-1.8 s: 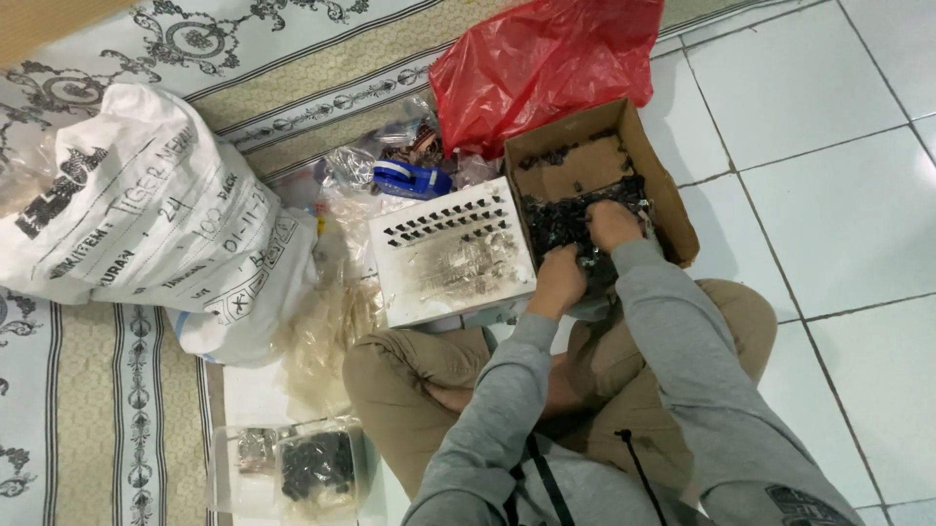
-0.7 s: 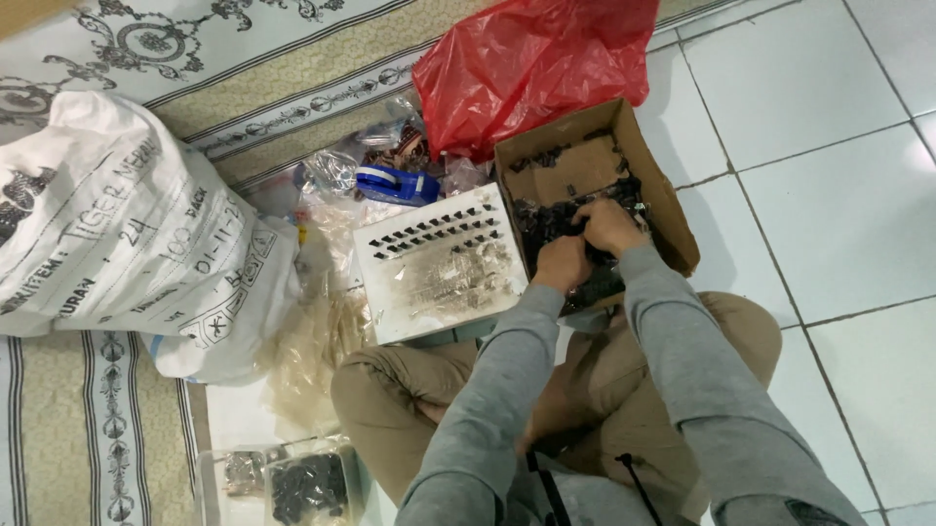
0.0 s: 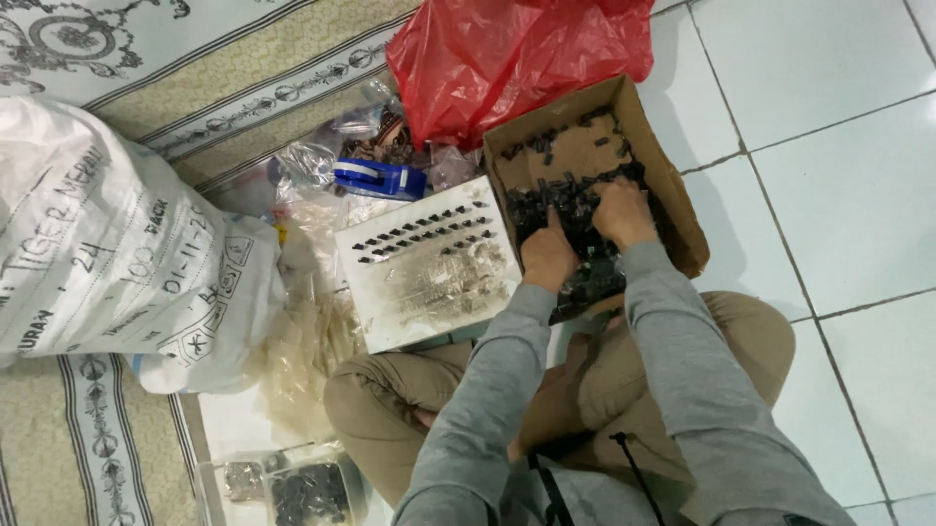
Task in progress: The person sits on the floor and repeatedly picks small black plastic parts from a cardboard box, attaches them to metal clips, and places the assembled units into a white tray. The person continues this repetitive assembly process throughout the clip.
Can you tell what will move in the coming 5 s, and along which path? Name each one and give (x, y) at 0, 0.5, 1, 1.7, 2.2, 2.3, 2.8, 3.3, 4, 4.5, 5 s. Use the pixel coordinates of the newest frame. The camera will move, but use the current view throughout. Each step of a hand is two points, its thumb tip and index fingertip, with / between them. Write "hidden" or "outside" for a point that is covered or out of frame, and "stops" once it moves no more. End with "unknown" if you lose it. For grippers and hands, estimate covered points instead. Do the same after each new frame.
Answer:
small black plastic part: hidden hidden hidden hidden hidden hidden hidden hidden (542, 285) (489, 305) (482, 315)
left hand: (566, 254)/(550, 210) (567, 256)/(540, 214) (569, 259)/(537, 214) (570, 272)/(547, 224) (569, 276)/(544, 236) (569, 275)/(550, 248) (568, 284)/(557, 261) (567, 281)/(563, 272) (550, 281)/(553, 272) (486, 310)/(488, 297) (477, 317)/(475, 306)
right hand: (608, 203)/(594, 192) (598, 202)/(582, 192) (601, 207)/(584, 198) (595, 216)/(576, 206) (574, 217)/(569, 212) (568, 220)/(568, 216) (568, 217)/(568, 217) (563, 216)/(567, 221) (581, 205)/(582, 202) (523, 277)/(525, 263) (484, 313)/(478, 307)

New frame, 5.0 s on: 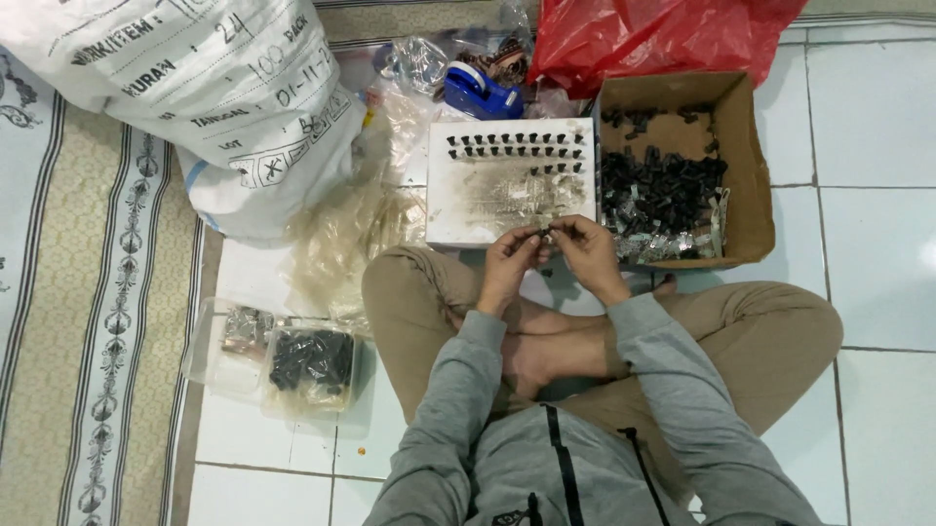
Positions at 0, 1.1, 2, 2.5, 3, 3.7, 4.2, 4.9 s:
small black plastic part: (546, 235) (548, 207) (513, 161) stops
left hand: (537, 238)/(537, 230) (544, 208)/(548, 201) (506, 197)/(495, 165) (506, 198)/(497, 166) (513, 196)/(504, 165) (629, 211)/(632, 197) (643, 207)/(646, 198) (647, 197)/(650, 188)
right hand: (553, 230)/(550, 222) (558, 211)/(554, 204) (518, 160)/(519, 158) (520, 168)/(518, 163) (580, 163)/(586, 152) (664, 202)/(658, 187) (662, 205)/(656, 200) (665, 191)/(662, 191)

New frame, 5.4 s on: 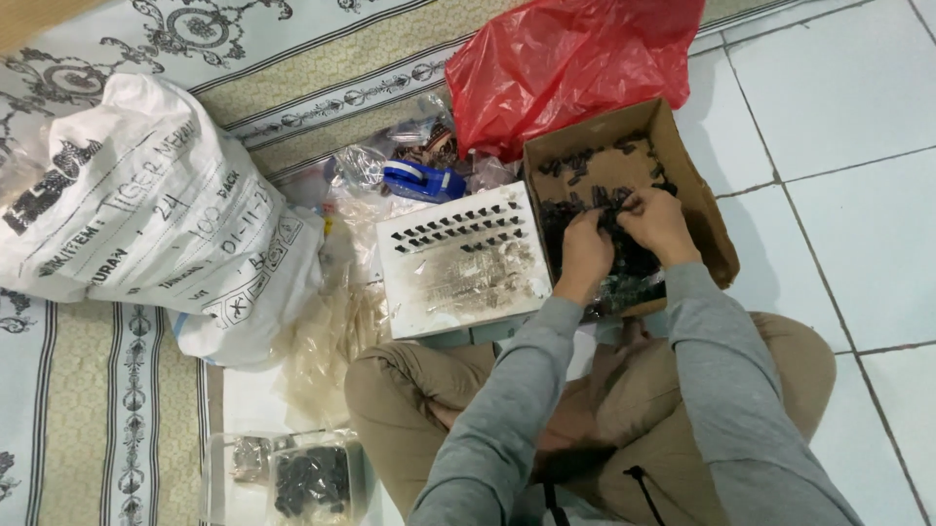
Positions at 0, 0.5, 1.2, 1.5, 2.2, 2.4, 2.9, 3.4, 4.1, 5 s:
small black plastic part: (604, 218) (460, 273) (493, 262) (490, 262) (489, 264) (487, 262) (472, 253) (457, 238) (463, 243) (463, 243)
left hand: (601, 226)/(600, 209) (459, 279)/(460, 267) (486, 267)/(488, 258) (486, 266)/(488, 258) (486, 267)/(486, 260) (486, 264)/(486, 257) (456, 262)/(460, 252) (437, 269)/(431, 247) (446, 270)/(437, 253) (592, 221)/(594, 221)
right hand: (625, 215)/(625, 209) (561, 249)/(556, 240) (498, 255)/(492, 247) (493, 256)/(487, 250) (493, 262)/(486, 262) (488, 261)/(481, 259) (480, 251)/(476, 245) (465, 242)/(460, 237) (497, 235)/(490, 227) (633, 219)/(623, 214)

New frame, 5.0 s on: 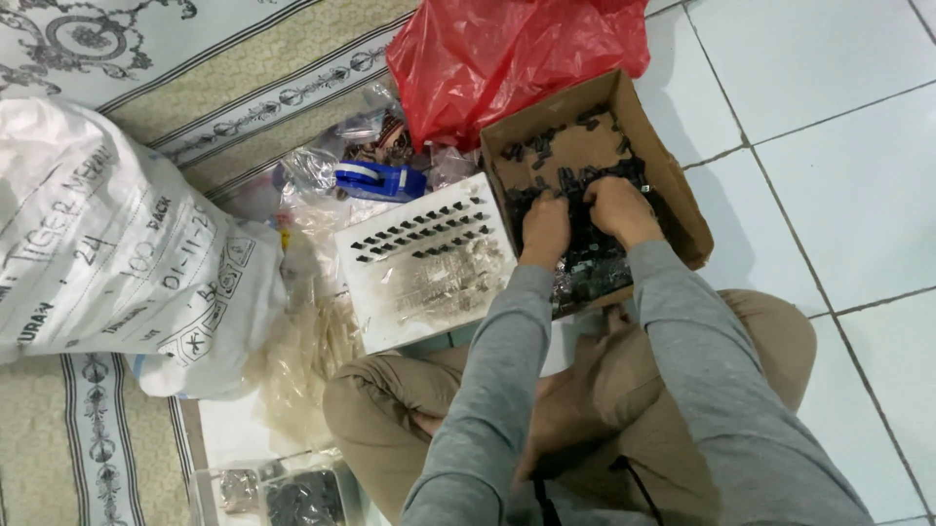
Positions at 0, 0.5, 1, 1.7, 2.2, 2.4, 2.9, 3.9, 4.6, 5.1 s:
left hand: (556, 213)/(559, 212) (556, 210)/(562, 210) (557, 215)/(563, 219) (564, 212)/(564, 215) (572, 198)/(570, 193) (571, 200)/(569, 196) (553, 212)/(560, 216) (400, 296)/(405, 288) (398, 294)/(399, 286) (392, 292)/(396, 284)
right hand: (599, 207)/(588, 202) (592, 199)/(581, 196) (588, 195)/(589, 203) (588, 192)/(589, 198) (585, 198)/(585, 194) (580, 205)/(584, 199) (585, 202)/(587, 194) (413, 296)/(411, 288) (404, 297)/(402, 291) (393, 300)/(389, 297)

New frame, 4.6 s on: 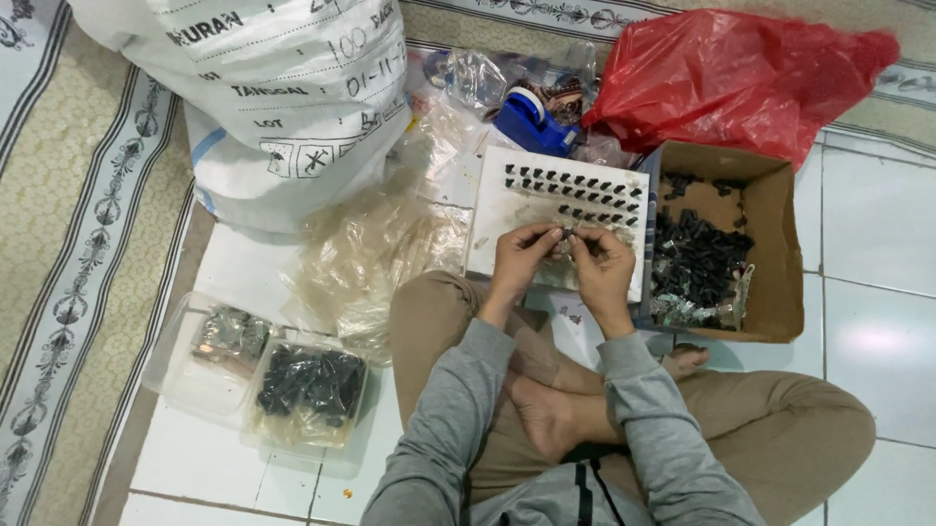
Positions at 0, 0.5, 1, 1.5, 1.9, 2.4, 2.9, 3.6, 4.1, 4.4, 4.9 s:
small black plastic part: (566, 232) (561, 227) (561, 205) (548, 200) (548, 203) (549, 211) stops
left hand: (560, 230)/(557, 224) (557, 226)/(555, 222) (547, 228)/(543, 207) (559, 241)/(544, 206) (552, 240)/(539, 207) (566, 240)/(551, 213) (567, 254)/(563, 265) (676, 251)/(676, 245) (673, 235)/(670, 228) (672, 230)/(672, 231) (664, 231)/(666, 233)
right hand: (574, 235)/(575, 230) (566, 233)/(566, 228) (567, 203)/(566, 197) (558, 204)/(558, 199) (555, 208)/(553, 202) (601, 196)/(602, 187) (715, 284)/(717, 276) (705, 264)/(701, 254) (702, 241)/(697, 233) (695, 241)/(690, 242) (718, 215)/(706, 229)

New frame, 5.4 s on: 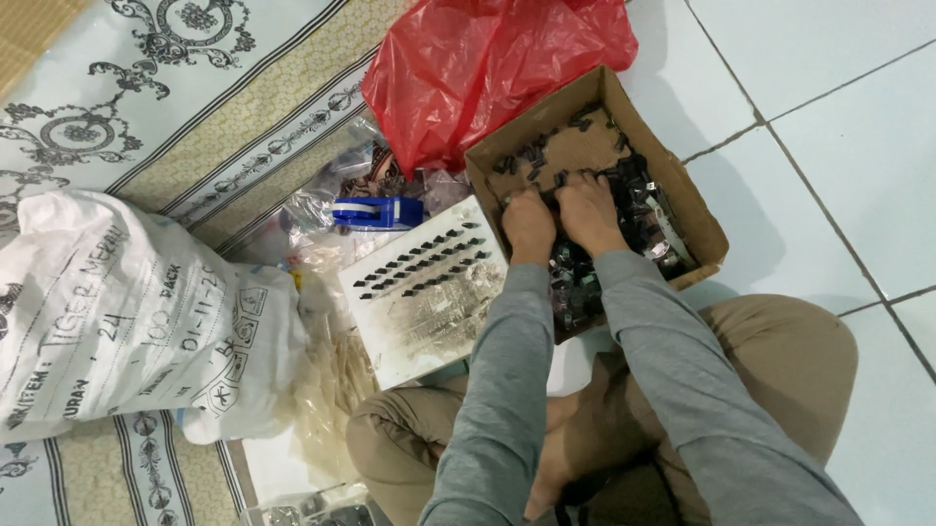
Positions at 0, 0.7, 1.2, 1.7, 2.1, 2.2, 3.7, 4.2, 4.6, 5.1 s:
small black plastic part: hidden hidden hidden hidden (538, 220) (524, 229) (438, 302) (434, 301) (439, 300) (410, 301)
left hand: (532, 209)/(532, 208) (541, 197)/(538, 178) (557, 200)/(558, 193) (557, 218)/(552, 212) (542, 222)/(543, 215) (529, 232)/(530, 225) (435, 303)/(440, 296) (424, 307)/(426, 296) (438, 305)/(437, 295) (405, 305)/(408, 295)
right hand: (563, 199)/(566, 211) (568, 185)/(565, 195) (574, 186)/(576, 188) (583, 204)/(579, 212) (575, 193)/(576, 193) (573, 197)/(571, 198) (441, 297)/(439, 295) (442, 297)/(440, 299) (445, 298)/(445, 303) (411, 303)/(411, 296)

